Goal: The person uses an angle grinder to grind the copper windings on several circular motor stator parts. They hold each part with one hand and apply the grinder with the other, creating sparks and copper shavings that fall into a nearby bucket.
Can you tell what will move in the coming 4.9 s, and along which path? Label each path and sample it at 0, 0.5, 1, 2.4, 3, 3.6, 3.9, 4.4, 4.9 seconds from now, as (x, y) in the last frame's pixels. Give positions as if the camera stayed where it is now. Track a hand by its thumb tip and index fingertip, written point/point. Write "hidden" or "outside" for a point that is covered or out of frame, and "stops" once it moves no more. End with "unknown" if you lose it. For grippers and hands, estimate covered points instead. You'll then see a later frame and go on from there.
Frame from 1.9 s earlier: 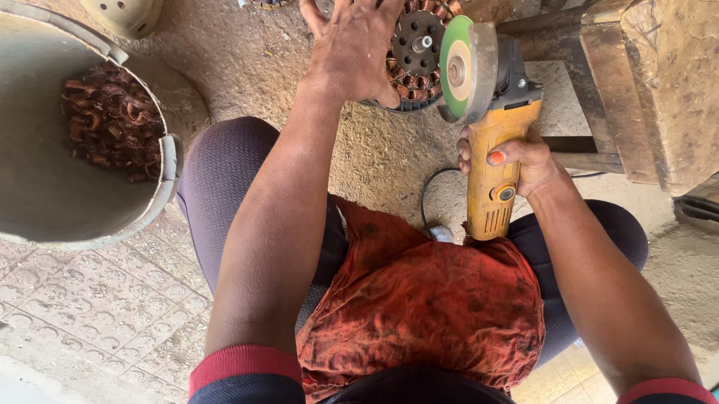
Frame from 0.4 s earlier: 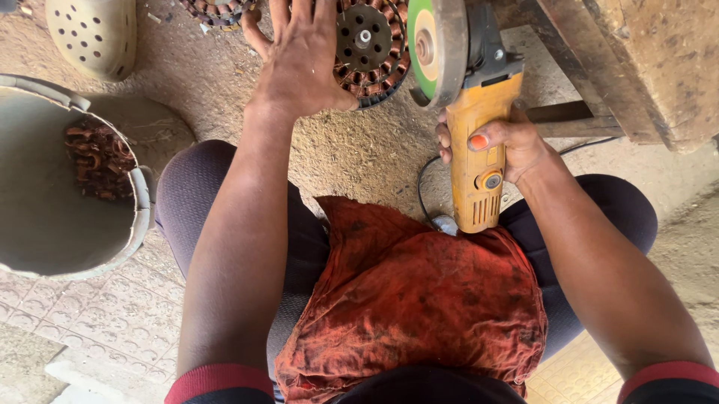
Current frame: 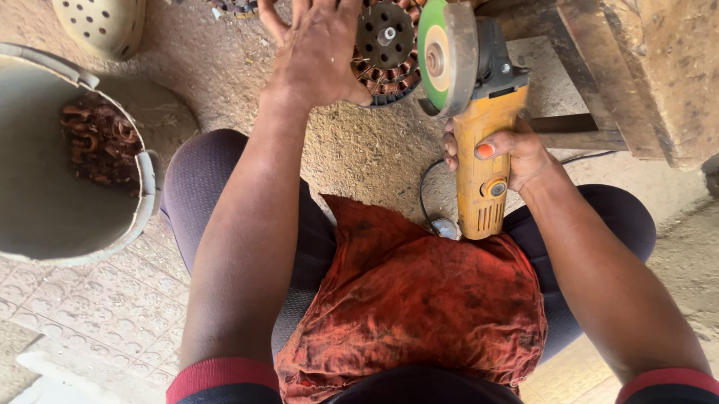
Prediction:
yellow angle grinder: (485, 114) (481, 113) (478, 111) (470, 111) (482, 123) (479, 126) (477, 124) (474, 120) (482, 126)
left hand: (365, 101)/outside (357, 103)/outside (361, 103)/outside (358, 101)/outside (356, 96)/outside (357, 95)/(363, 0) (356, 95)/outside (358, 101)/outside (353, 100)/outside
right hand: (490, 151)/(453, 126) (485, 149)/(448, 124) (482, 147)/(444, 122) (474, 144)/(445, 115) (485, 159)/(453, 133) (483, 161)/(451, 133) (482, 158)/(448, 136) (479, 153)/(448, 127) (483, 162)/(452, 134)

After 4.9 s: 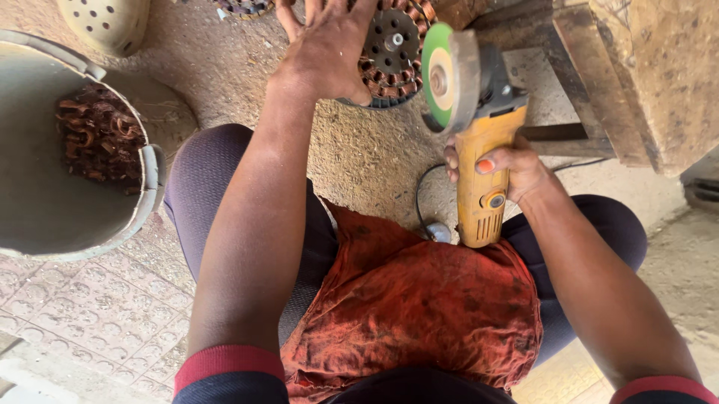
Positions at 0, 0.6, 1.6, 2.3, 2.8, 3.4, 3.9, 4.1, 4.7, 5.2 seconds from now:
yellow angle grinder: (486, 131) (489, 122) (479, 121) (477, 120) (475, 118) (476, 116) (475, 118) (476, 124) stops
left hand: (360, 103)/outside (356, 106)/outside (366, 107)/outside (366, 107)/outside (370, 108)/outside (373, 110)/outside (371, 110)/outside (370, 107)/outside stops
right hand: (487, 166)/(457, 138) (489, 157)/(458, 130) (482, 156)/(448, 130) (481, 152)/(449, 127) (480, 149)/(447, 126) (477, 148)/(447, 127) (475, 151)/(445, 128) (480, 157)/(449, 130) (480, 160)/(449, 138) (481, 161)/(448, 138)

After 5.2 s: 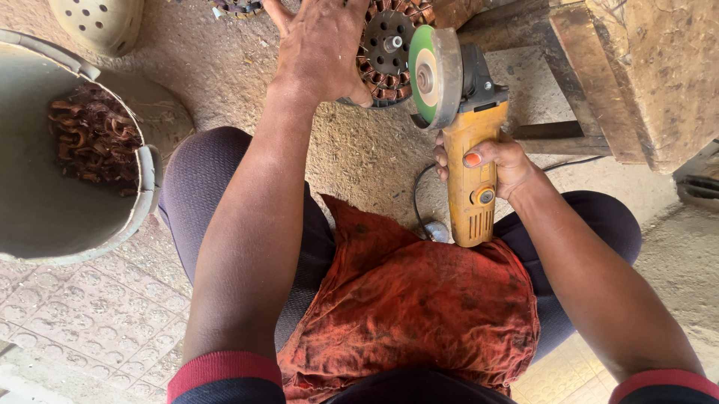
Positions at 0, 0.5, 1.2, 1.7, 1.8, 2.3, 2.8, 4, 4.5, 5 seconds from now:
yellow angle grinder: (472, 127) (479, 134) (476, 122) (471, 121) (471, 119) (472, 117) (472, 117) (474, 132) (469, 141) (492, 128)
left hand: (360, 105)/outside (359, 98)/(362, 4) (355, 106)/outside (354, 110)/outside (357, 110)/outside (361, 108)/outside (360, 113)/outside (354, 106)/(364, 6) (354, 105)/outside (355, 107)/outside
right hand: (475, 159)/(442, 137) (483, 168)/(449, 143) (480, 155)/(446, 129) (475, 153)/(446, 128) (473, 153)/(443, 129) (478, 149)/(442, 133) (477, 150)/(442, 134) (479, 165)/(445, 142) (474, 171)/(442, 150) (492, 164)/(459, 136)

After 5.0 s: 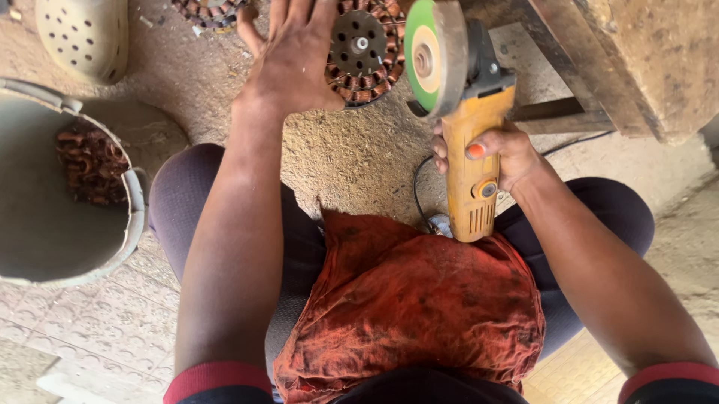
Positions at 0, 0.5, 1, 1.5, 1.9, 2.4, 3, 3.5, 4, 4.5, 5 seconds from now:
yellow angle grinder: (474, 113) (460, 120) (462, 111) (457, 107) (454, 107) (454, 107) (454, 105) (451, 106) (451, 109) (458, 121) (457, 120)
right hand: (477, 151)/(442, 125) (464, 155)/(431, 131) (467, 146)/(432, 124) (463, 142)/(427, 124) (460, 141)/(428, 120) (460, 141)/(426, 124) (458, 140)/(425, 123) (457, 140)/(424, 122) (454, 143)/(426, 121) (464, 156)/(431, 134) (463, 154)/(430, 134)

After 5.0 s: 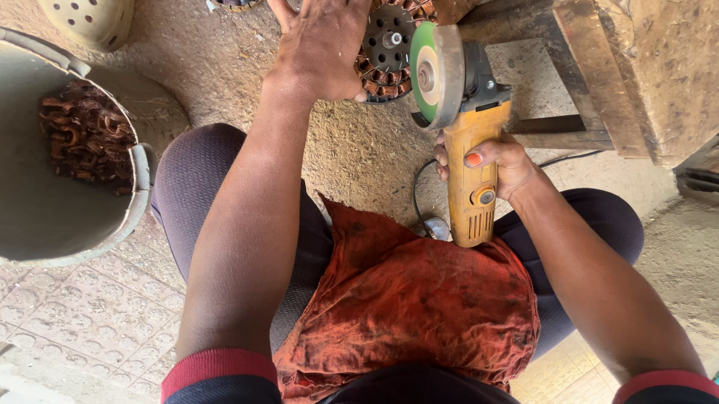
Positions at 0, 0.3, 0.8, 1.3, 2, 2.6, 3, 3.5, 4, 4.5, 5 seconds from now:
yellow angle grinder: (473, 126) (472, 124) (471, 130) (493, 115) (472, 119) (464, 120) (464, 118) (461, 119) (464, 134) stops
left hand: (355, 97)/outside (360, 101)/outside (359, 102)/outside (390, 111)/outside (354, 107)/outside (350, 114)/outside (355, 114)/outside (353, 112)/outside stops
right hand: (476, 159)/(444, 137) (475, 158)/(443, 137) (475, 164)/(444, 142) (494, 153)/(460, 124) (476, 154)/(442, 128) (469, 153)/(434, 130) (469, 150)/(434, 128) (464, 149)/(434, 128) (469, 168)/(437, 146) stops

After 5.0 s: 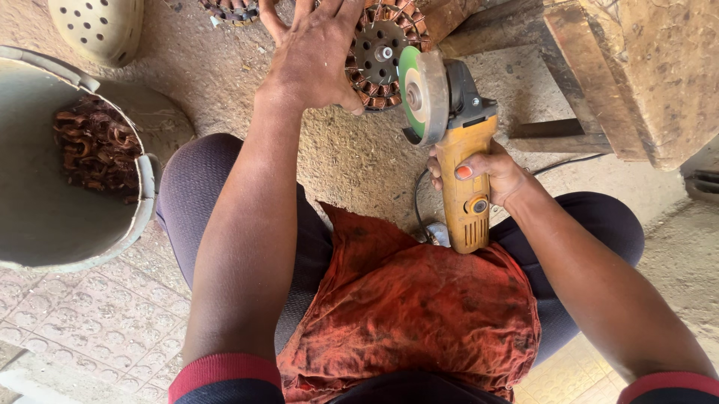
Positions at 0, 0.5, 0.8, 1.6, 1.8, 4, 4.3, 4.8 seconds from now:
yellow angle grinder: (462, 140) (475, 135) (466, 138) (457, 137) (463, 142) (515, 128) (535, 118) (550, 94)
round stator with copper windings: (381, 53) (377, 51) (378, 52) (380, 54) (379, 52) (372, 42) outside (225, 80)
left hand: (354, 115)/outside (352, 110)/outside (350, 111)/outside (352, 112)/outside (350, 109)/outside (386, 82)/outside (294, 68)/outside (272, 130)/(207, 15)
right hand: (467, 172)/(436, 151) (479, 170)/(446, 146) (470, 171)/(438, 148) (461, 168)/(434, 145) (464, 175)/(437, 148) (526, 110)/(505, 96) (543, 110)/(513, 85) (551, 110)/(519, 69)

